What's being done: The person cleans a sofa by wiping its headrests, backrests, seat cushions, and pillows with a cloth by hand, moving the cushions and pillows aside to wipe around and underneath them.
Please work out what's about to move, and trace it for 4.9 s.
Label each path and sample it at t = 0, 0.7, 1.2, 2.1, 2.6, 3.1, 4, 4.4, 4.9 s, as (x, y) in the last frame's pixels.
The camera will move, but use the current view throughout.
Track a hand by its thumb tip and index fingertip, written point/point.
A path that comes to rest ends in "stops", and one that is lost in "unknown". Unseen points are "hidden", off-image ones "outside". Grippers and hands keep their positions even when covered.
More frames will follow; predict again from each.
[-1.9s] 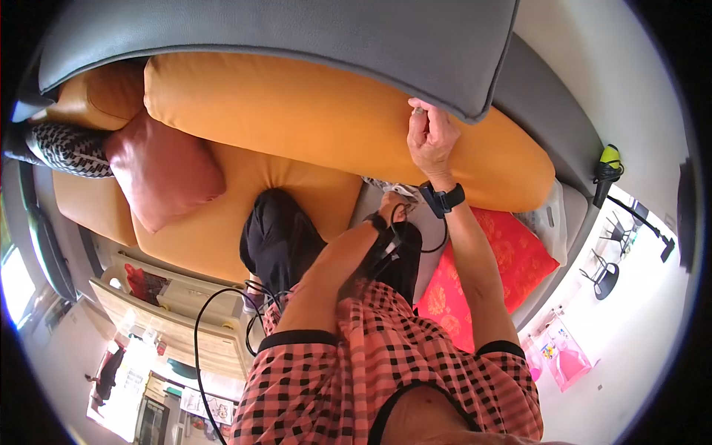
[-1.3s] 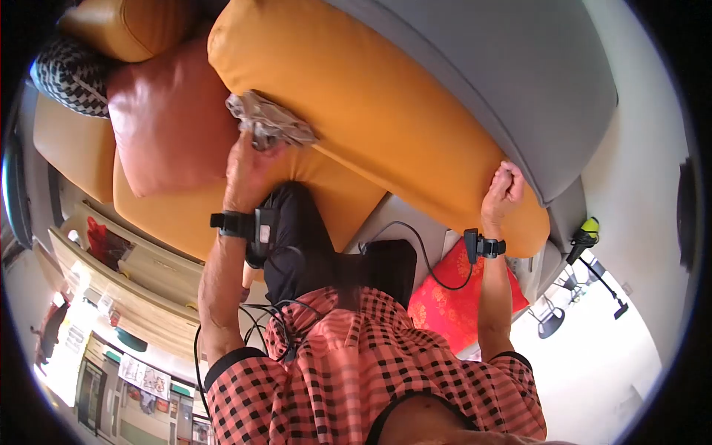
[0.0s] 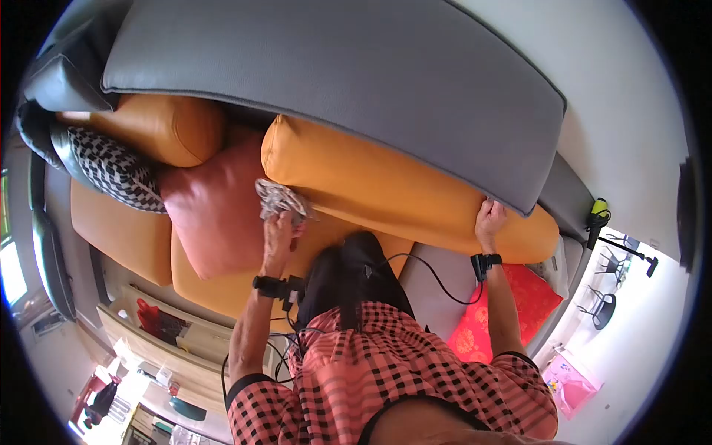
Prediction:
striped grey-brown cloth: (281, 199) (362, 8) (414, 14) (331, 57) (317, 58) (397, 16) (182, 9) (167, 6) (130, 67)
left hand: (288, 212)/(295, 214) (391, 67)/(394, 25) (427, 73)/(437, 36) (165, 44)/(145, 38) (167, 45)/(148, 39) (168, 44)/(149, 37) (173, 50)/(154, 41) (176, 47)/(154, 39) (168, 74)/(153, 65)
right hand: (489, 201)/(491, 194) (482, 203)/(484, 195) (482, 206)/(483, 199) (334, 39)/(336, 9) (324, 48)/(341, 18) (435, 0)/outside outside (124, 6)/outside (112, 86)/(98, 87)

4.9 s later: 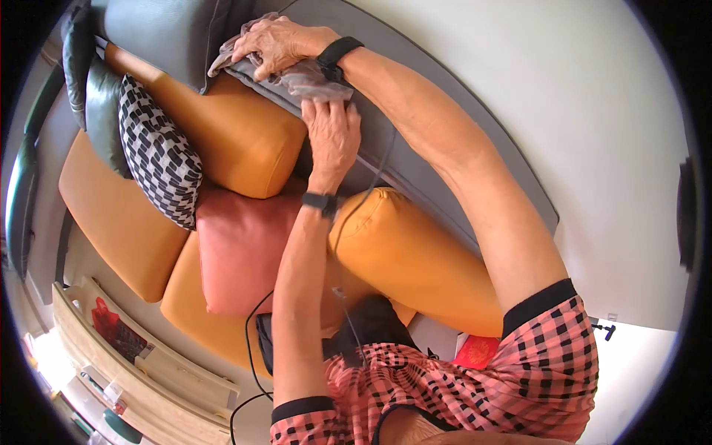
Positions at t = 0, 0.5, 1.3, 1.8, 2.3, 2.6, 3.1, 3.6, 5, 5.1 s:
striped grey-brown cloth: (287, 69) (318, 124) (391, 136) (301, 113) (356, 198) (291, 161) (349, 176) (388, 187) (307, 203) (316, 229)
left hand: (349, 114)/(338, 94) (252, 151)/(237, 131) (264, 129)/(253, 111) (264, 127)/(253, 110) (367, 206)/(348, 172) (263, 151)/(258, 137) (240, 93)/(244, 88) (395, 196)/(385, 182) (312, 211)/(312, 193) (306, 221)/(301, 201)
right hand: (257, 72)/(234, 59) (305, 113)/(299, 109) (387, 83)/(396, 78) (345, 112)/(352, 96) (358, 182)/(359, 170) (421, 120)/(418, 117) (421, 120)/(423, 120) stops

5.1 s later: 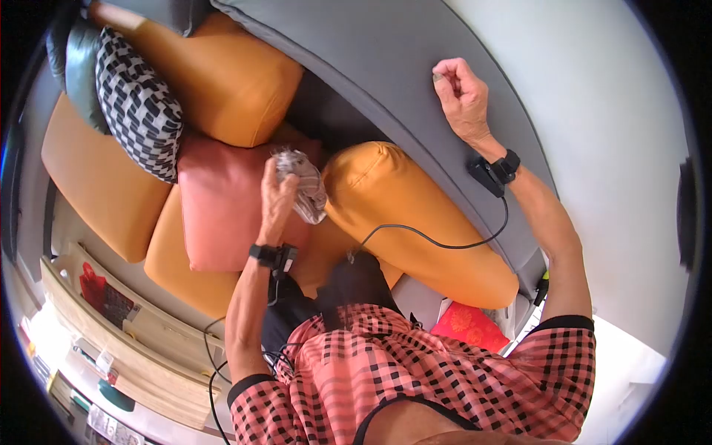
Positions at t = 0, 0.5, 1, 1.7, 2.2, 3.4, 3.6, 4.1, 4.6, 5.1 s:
striped grey-brown cloth: (303, 181) (225, 54) (373, 145) (346, 148) (324, 141) (367, 219) (324, 230) (331, 223) (433, 293) (480, 290)
left hand: (292, 172)/(288, 151) (253, 48)/(232, 47) (390, 168)/(380, 146) (345, 153)/(344, 135) (333, 147)/(321, 143) (361, 221)/(357, 211) (320, 231)/(321, 220) (346, 226)/(333, 207) (358, 163)/(348, 135) (345, 157)/(337, 133)
right hand: (437, 73)/(439, 73) (435, 77)/(437, 75) (436, 72)/(440, 73) (427, 65)/(428, 66) (419, 60)/(420, 64) (406, 101)/(408, 85) (369, 255)/(366, 225) (323, 220)/(312, 212) (441, 300)/(442, 292) (469, 290)/(480, 286)

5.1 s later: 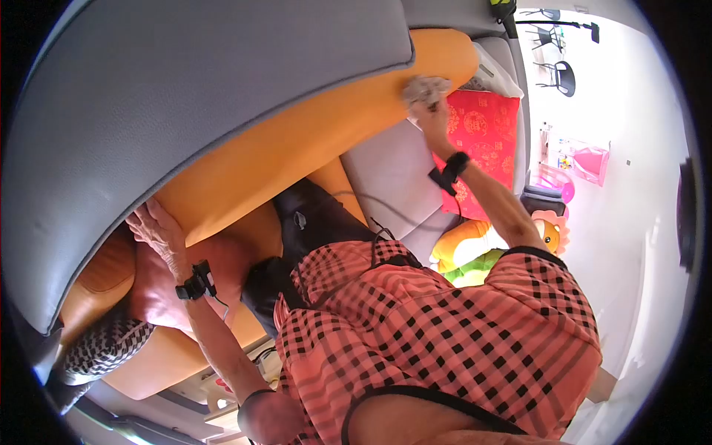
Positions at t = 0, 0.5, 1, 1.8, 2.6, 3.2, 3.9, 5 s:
striped grey-brown cloth: (426, 91) (164, 203) (323, 114) (465, 53) (392, 111) (315, 180) (149, 269) (226, 322)
salmon pink leather pillow: (189, 284) (189, 284) (189, 284) (189, 284) (189, 284) (189, 284) (189, 284) (214, 280)
left hand: (150, 197)/(131, 190) (120, 270)/(125, 241) (153, 209)/(133, 199) (150, 218)/(127, 219) (139, 242)/(119, 240) (150, 253)/(117, 257) (214, 336)/(219, 335) (260, 331)/(266, 317)
right hand: (414, 102)/(422, 87) (172, 254)/(163, 230) (354, 90)/(354, 82) (482, 70)/(488, 74) (369, 152)/(370, 154) (306, 192)/(313, 192) (173, 268)/(170, 262) (243, 317)/(228, 325)

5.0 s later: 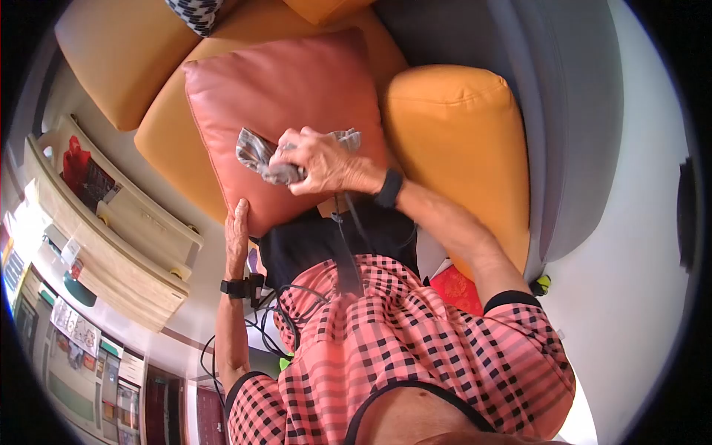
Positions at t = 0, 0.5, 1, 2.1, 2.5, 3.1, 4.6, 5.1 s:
striped grey-brown cloth: (278, 158) (230, 99) (345, 44) (262, 38) (285, 128) (370, 172) (334, 109) (338, 105)
salmon pink leather pillow: (287, 125) (292, 126) (293, 131) (291, 127) (297, 111) (288, 113) (227, 116) (265, 115)
left hand: (241, 200)/(244, 198) (250, 202)/(251, 195) (241, 202)/(247, 201) (255, 206)/(244, 188) (238, 203)/(240, 184) (256, 182)/(238, 152) (206, 136)/(180, 99) (251, 138)/(226, 117)
right hand: (296, 181)/(277, 162) (215, 136)/(210, 122) (352, 39)/(359, 29) (267, 33)/(259, 20) (265, 212)/(259, 198) (380, 168)/(378, 160) (346, 103)/(346, 83) (340, 106)/(341, 97)

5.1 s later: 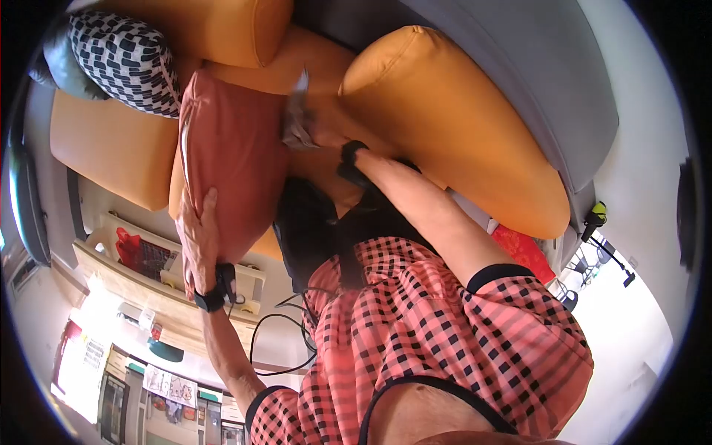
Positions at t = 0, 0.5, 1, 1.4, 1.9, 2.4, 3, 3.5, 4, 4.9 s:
striped grey-brown cloth: (298, 120) (330, 172) (568, 83) outside (282, 212) outside (171, 31) outside (354, 170) hidden
salmon pink leather pillow: (231, 161) (175, 153) (280, 17) (300, 25) (317, 6) (320, 48) (353, 23) (341, 29) (344, 39) (387, 58)
left hand: (210, 190)/(194, 180) (130, 317)/(121, 295) (134, 148)/(147, 116) (203, 126)/(216, 97) (221, 140)/(228, 111) (234, 127)/(267, 101) (242, 135)/(254, 103) (227, 130)/(237, 102) (217, 117)/(231, 98) (285, 120)/(243, 87)
right hand: (299, 121)/(299, 112) (338, 157)/(333, 148) (589, 103)/(587, 71) outside (303, 229)/(281, 180) unknown

